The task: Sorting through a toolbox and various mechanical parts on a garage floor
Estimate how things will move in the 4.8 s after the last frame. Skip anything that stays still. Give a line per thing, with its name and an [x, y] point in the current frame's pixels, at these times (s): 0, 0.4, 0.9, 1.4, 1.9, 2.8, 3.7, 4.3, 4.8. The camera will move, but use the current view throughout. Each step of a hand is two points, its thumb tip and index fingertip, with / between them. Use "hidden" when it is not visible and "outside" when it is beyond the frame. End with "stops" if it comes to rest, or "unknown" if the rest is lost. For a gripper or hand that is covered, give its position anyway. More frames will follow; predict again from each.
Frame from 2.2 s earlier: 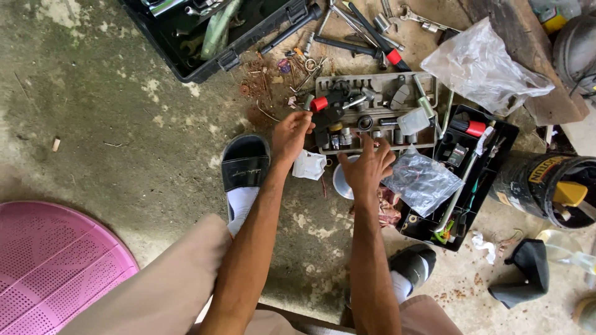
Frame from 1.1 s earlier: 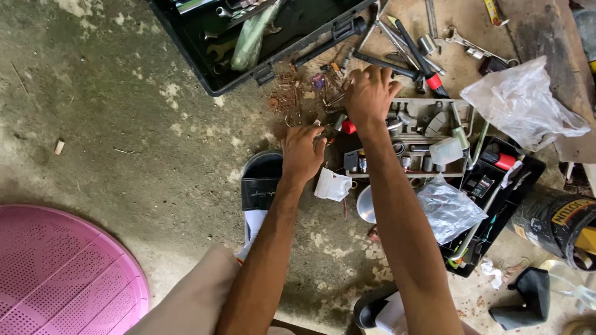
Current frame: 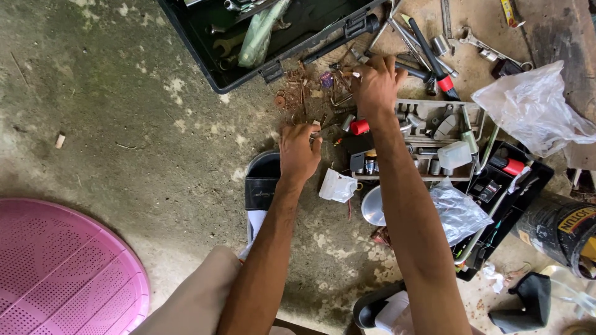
small gray sandpaper scrap: [316, 125] [315, 125] [316, 127] [314, 125] [331, 126] [367, 138] [311, 127] [314, 120] [314, 122]
left hand: [320, 140]/[318, 128] [311, 142]/[317, 127] [313, 139]/[318, 127] [314, 134]/[310, 120] [332, 125]/[330, 122] [370, 141]/[363, 134] [314, 129]/[313, 124] [316, 122]/[316, 118] [316, 124]/[314, 119]
right hand: [352, 83]/[354, 69] [372, 72]/[377, 66] [384, 79]/[383, 72] [361, 99]/[358, 94] [367, 128]/[364, 125] [409, 154]/[409, 149] [348, 114]/[346, 109] [350, 83]/[350, 78] [346, 84]/[349, 83]

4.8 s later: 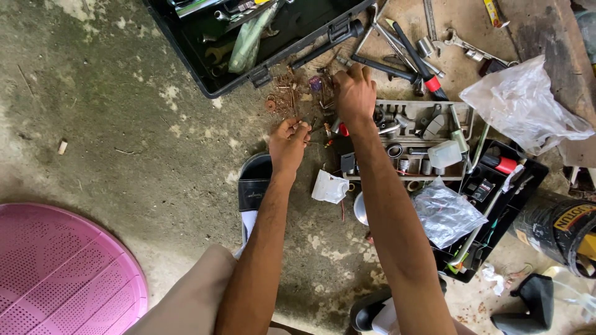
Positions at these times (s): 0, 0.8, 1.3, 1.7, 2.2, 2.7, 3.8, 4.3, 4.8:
small gray sandpaper scrap: [302, 124] [361, 129] [453, 196] [484, 245] [490, 269] hidden hidden hidden hidden
left hand: [304, 125]/[303, 121] [359, 130]/[356, 125] [445, 195]/[445, 186] [480, 250]/[487, 241] [477, 271]/[477, 269] [488, 213]/[485, 211] [319, 91]/[322, 88] [310, 90]/[317, 89] [315, 89]/[322, 88]
right hand: [335, 87]/[337, 86] [363, 135]/[363, 130] [457, 207]/[460, 200] [483, 249]/[483, 245] [491, 274]/[493, 270] [511, 238]/[512, 233] [336, 92]/[336, 86] [332, 90]/[335, 92] [345, 92]/[340, 91]

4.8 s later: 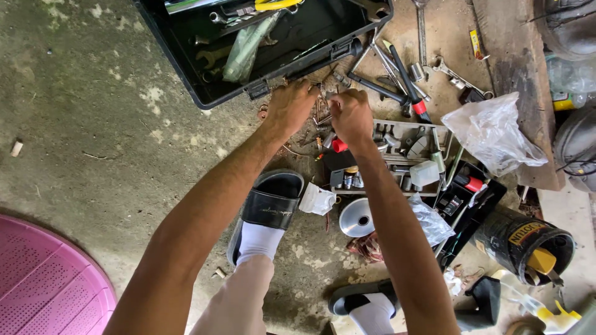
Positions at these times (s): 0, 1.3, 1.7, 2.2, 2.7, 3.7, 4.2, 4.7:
small metal ring: hidden [312, 99] [305, 104] [303, 94] [318, 94] [349, 95] stops
left hand: [306, 96]/[313, 96] [308, 95]/[309, 97] [308, 93]/[305, 94] [311, 101]/[312, 90] [317, 96]/[309, 107] [317, 99]/[317, 98] [311, 97]/[308, 76] [315, 100]/[315, 106]
right hand: [334, 102]/[329, 100] [343, 104]/[344, 96] [331, 92]/[334, 90] [340, 92]/[335, 94] [338, 100]/[338, 104] [344, 113]/[342, 109] [333, 106]/[330, 102] [346, 102]/[339, 104]

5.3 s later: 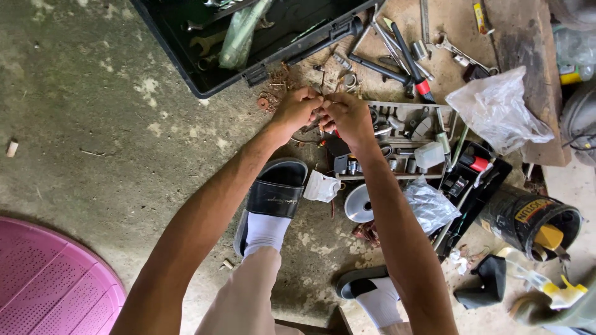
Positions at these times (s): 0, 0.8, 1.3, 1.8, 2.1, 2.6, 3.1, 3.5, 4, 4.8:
thin rusty metal rod: hidden [287, 93] [287, 93] [287, 93] [287, 93] [287, 93] [289, 98] [268, 83] [271, 96] [291, 95]
left hand: [322, 99]/[323, 100] [311, 114]/[311, 121] [309, 114]/[308, 114] [304, 112]/[308, 121] [306, 112]/[311, 124] [309, 119]/[306, 129] [291, 117]/[299, 120] [273, 92]/[278, 107] [274, 106]/[275, 111] [287, 110]/[286, 118]
right hand: [324, 103]/[325, 98] [338, 102]/[336, 103] [344, 100]/[344, 99] [339, 101]/[335, 101] [327, 108]/[323, 108] [315, 127]/[315, 124] [341, 114]/[336, 107] [294, 114]/[297, 112] [289, 116]/[298, 117] [322, 120]/[319, 114]

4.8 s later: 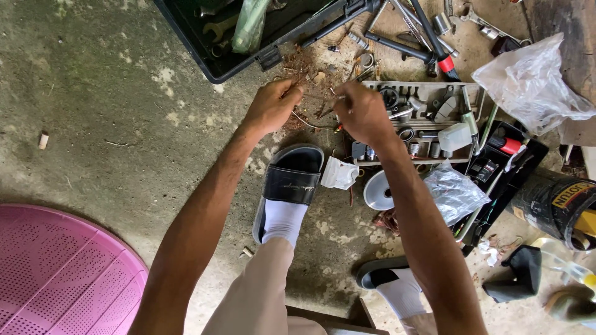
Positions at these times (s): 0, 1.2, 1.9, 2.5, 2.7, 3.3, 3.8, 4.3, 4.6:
thin rusty metal rod: [304, 77] [324, 80] [323, 83] [330, 84] [335, 83] [347, 87] [347, 73] [344, 79] [345, 79]
left hand: [299, 94]/[299, 102] [309, 96]/[314, 103] [306, 100]/[306, 111] [315, 93]/[307, 106] [319, 93]/[309, 105] [324, 92]/[323, 106] [327, 97]/[329, 100] [321, 92]/[323, 90] [317, 89]/[325, 83]
right hand: [336, 103]/[333, 97] [329, 89]/[331, 86] [342, 88]/[340, 92] [345, 88]/[341, 93] [366, 86]/[354, 96] [365, 86]/[358, 98] [350, 99]/[349, 112] [380, 86]/[383, 98] [344, 93]/[345, 104]

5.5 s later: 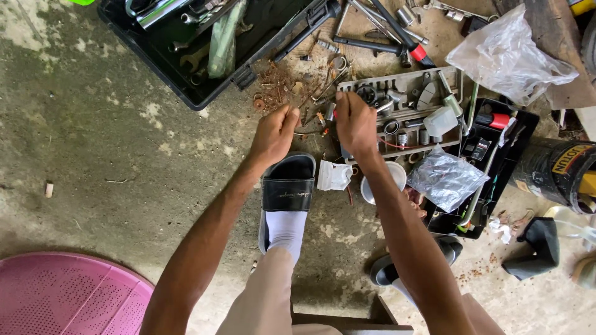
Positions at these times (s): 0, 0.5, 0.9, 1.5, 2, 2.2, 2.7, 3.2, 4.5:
thin rusty metal rod: [310, 95] [312, 101] [309, 97] [312, 96] [313, 97] [317, 98] [318, 97] [321, 105] [327, 95]
left hand: [295, 112]/[296, 127] [293, 115]/[289, 129] [293, 105]/[289, 121] [297, 105]/[289, 121] [298, 103]/[291, 118] [300, 107]/[292, 122] [305, 112]/[304, 122] [301, 121]/[302, 122] [313, 113]/[310, 125]
right hand: [339, 97]/[338, 111] [339, 88]/[341, 105] [309, 112]/[312, 122] [322, 110]/[323, 120] [320, 116]/[326, 129] [318, 111]/[321, 125] [329, 111]/[330, 125] [353, 102]/[349, 111] [346, 119]/[345, 125]

